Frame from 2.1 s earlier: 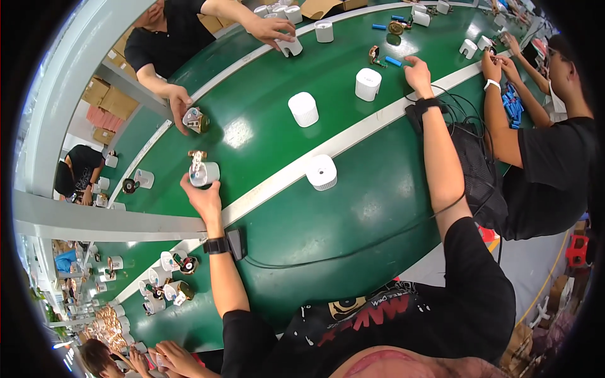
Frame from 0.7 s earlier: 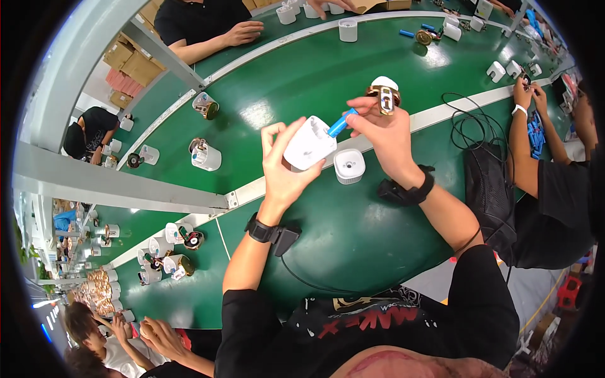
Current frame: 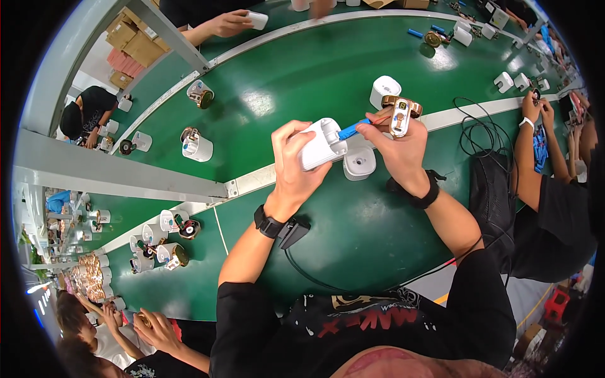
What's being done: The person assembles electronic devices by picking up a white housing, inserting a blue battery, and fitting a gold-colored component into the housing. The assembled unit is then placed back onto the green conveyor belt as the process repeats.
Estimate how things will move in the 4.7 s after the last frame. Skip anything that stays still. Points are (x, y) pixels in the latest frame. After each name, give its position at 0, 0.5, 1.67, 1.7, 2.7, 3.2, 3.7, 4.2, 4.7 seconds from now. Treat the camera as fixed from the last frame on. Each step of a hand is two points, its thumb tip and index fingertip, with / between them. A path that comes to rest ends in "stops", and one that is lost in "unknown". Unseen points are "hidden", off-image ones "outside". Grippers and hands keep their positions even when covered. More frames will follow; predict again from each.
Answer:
white housing: (322, 144) (319, 143) (244, 124) (241, 123) (219, 144) stops
white housing: (385, 92) (385, 92) (385, 92) (385, 92) (323, 156) (329, 161) (352, 163) (360, 159) (343, 156)
gold component with blue battery: (400, 113) (363, 121) (262, 105) (257, 104) (240, 135) stops
gold component with blue battery: hidden hidden hidden hidden hidden (501, 84) (501, 84) (501, 84) (486, 82)
left hand: (327, 152)/(314, 130) (325, 152)/(309, 124) (262, 124)/(236, 113) (261, 125)/(234, 115) (341, 162)/(344, 119) (331, 173)/(324, 140) (335, 183)/(328, 145) stops
right hand: (360, 129)/(367, 119) (342, 147)/(342, 125) (426, 73)/(420, 70) (427, 76)/(422, 72) (345, 157)/(342, 133) (346, 184)/(340, 160) (351, 175)/(344, 149) (493, 80)/(492, 82) (476, 83)/(483, 89)

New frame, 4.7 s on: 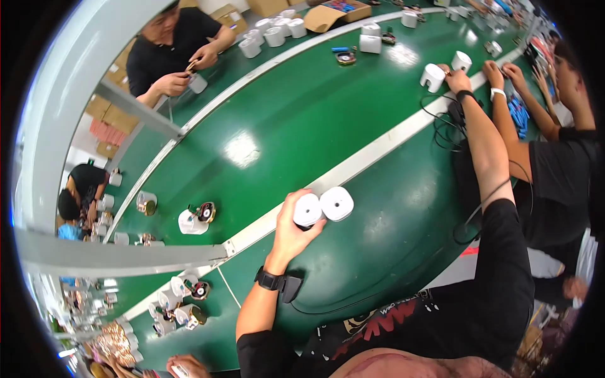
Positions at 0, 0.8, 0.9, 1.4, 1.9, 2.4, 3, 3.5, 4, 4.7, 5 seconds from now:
white housing: (307, 210) (307, 208) (299, 203) (259, 192) (246, 207) (247, 223) (255, 204) (265, 199) (266, 206) (227, 191) (231, 187)
gold component with blue battery: (445, 70) (360, 69) (285, 144) (296, 161) (241, 289) (234, 293) (236, 269) (260, 241) (274, 247) (234, 182) (238, 166)
left hand: (319, 221)/(305, 192) (321, 216)/(307, 189) (314, 211)/(298, 185) (256, 214)/(240, 176) (259, 234)/(226, 201) (270, 241)/(223, 195) (269, 225)/(252, 172) (266, 217)/(259, 169) (265, 221)/(263, 175) (222, 200)/(221, 172) (236, 192)/(216, 182)
right hand: (439, 73)/(448, 76) (429, 42)/(398, 31) (408, 47)/(365, 35) (296, 136)/(280, 120) (280, 175)/(274, 163) (275, 205)/(266, 190) (282, 188)/(265, 183) (299, 180)/(283, 181) (303, 194)/(282, 190) (353, 130)/(334, 84) (397, 106)/(405, 83)

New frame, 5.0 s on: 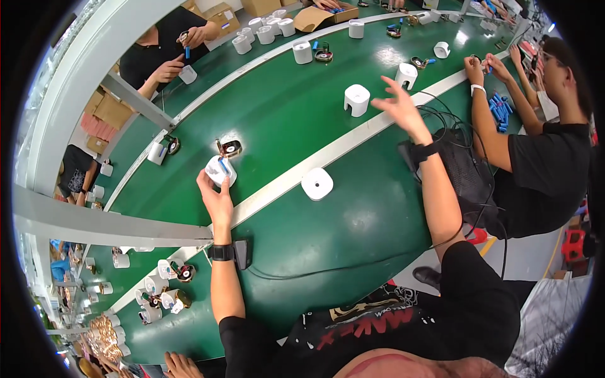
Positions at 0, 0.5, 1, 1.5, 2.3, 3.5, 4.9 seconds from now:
white housing: (220, 171) (208, 181) stops
white housing: (317, 183) (317, 183) (317, 183) (309, 197) (311, 197) (262, 176) (266, 168)
white housing: (356, 99) (342, 149) (329, 168) stops
white housing: (406, 76) (406, 76) (404, 80) (350, 163) (350, 173) stops
gold component with blue battery: (230, 147) (220, 183) stops
gold component with blue battery: (419, 63) (419, 63) (419, 63) (419, 63) (419, 63) (344, 76) (325, 126)
left hand: (225, 175)/(207, 166) (220, 191)/(193, 180) (319, 214)/(300, 176) (319, 213)/(303, 174) (318, 211)/(304, 177) (278, 182)/(252, 161) (270, 168)/(253, 149)
right hand: (377, 97)/(385, 77) (347, 162)/(336, 130) (386, 69)/(395, 47) (359, 173)/(342, 145) (427, 68)/(430, 68) (331, 80)/(321, 77) (301, 171)/(295, 159)

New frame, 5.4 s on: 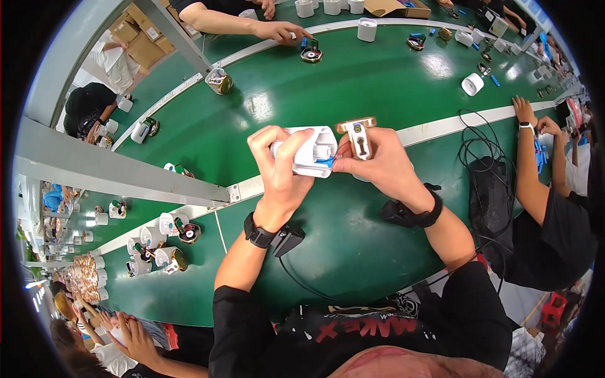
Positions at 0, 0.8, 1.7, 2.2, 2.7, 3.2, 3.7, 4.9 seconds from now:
white housing: (307, 151) (242, 127) (236, 142) (213, 154) stops
white housing: (472, 84) (472, 84) (448, 82) (359, 116) (336, 108) (319, 110) (324, 110) (372, 120)
gold component with blue battery: (357, 132) (266, 115) (248, 125) (226, 138) stops
gold component with blue battery: (416, 43) (416, 43) (416, 43) (416, 43) (416, 43) (382, 48) (400, 83) (457, 72)
left hand: (316, 151)/(313, 131) (267, 129)/(235, 117) (259, 155)/(222, 145) (375, 135)/(358, 104) (346, 125)/(327, 104) (343, 122)/(322, 102) (346, 119)/(324, 100) (371, 145)/(371, 94)
right hand: (337, 162)/(340, 151) (382, 134)/(383, 132) (448, 83)/(452, 93) (370, 136)/(364, 124) (408, 73)/(409, 62) (390, 58)/(392, 46) (408, 72)/(401, 75) (389, 108)/(408, 68)

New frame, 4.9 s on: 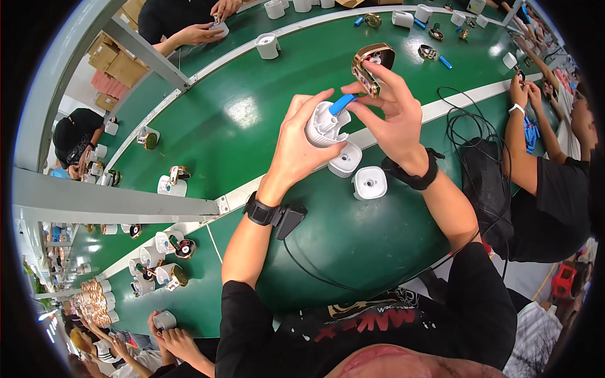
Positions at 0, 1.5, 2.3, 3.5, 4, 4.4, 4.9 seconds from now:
white housing: (345, 159) (345, 159) (345, 159) (302, 133) (314, 152) (310, 157) (302, 156)
white housing: (326, 125) (312, 129) (235, 135) (167, 183) stops
gold component with blue battery: (372, 66) (317, 85) (236, 114) (155, 168) stops
gold component with blue battery: (428, 53) (428, 53) (408, 55) (384, 84) (408, 114) (391, 127) (324, 119)
left hand: (341, 145)/(334, 93) (325, 142)/(325, 110) (245, 137)/(228, 115) (314, 156)/(294, 112) (305, 174)/(318, 124) (302, 178)/(320, 128) (287, 169)/(315, 123)
right hand: (353, 105)/(365, 60) (340, 127)/(331, 94) (428, 61)/(432, 56) (357, 90)/(352, 80) (347, 125)/(351, 112) (342, 139)/(341, 125) (325, 139)/(311, 130)

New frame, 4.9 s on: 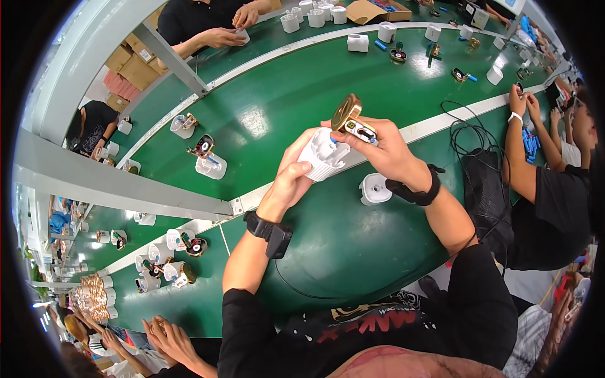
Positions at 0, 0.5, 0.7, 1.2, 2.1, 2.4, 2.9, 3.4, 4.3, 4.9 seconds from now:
white housing: (324, 154) (309, 143) (280, 137) (255, 140) (240, 149) stops
white housing: (375, 189) (375, 189) (375, 189) (375, 189) (375, 189) (375, 189) (375, 189) (375, 189) (360, 158) (350, 139)
gold component with blue battery: (350, 117) (338, 113) (291, 115) (252, 121) (236, 132) stops
gold component with blue battery: (398, 56) (398, 56) (398, 56) (398, 56) (365, 72) (433, 119) (404, 86) (414, 80) (499, 74) (482, 87)
left hand: (310, 165)/(332, 130) (294, 142)/(317, 125) (287, 144)/(276, 120) (265, 151)/(237, 138) (284, 175)/(269, 156) (354, 134)/(345, 115) (309, 100)/(328, 108) (351, 108)/(360, 112) (376, 176)/(371, 139) (356, 146)/(353, 113)
right hand: (343, 142)/(331, 134) (342, 147)/(326, 130) (385, 128)/(369, 105) (416, 105)/(422, 99) (378, 80)/(382, 86) (366, 114)/(365, 123) (374, 94)/(344, 105) (368, 117)/(350, 118) (409, 82)/(397, 76) (405, 112)/(404, 94)

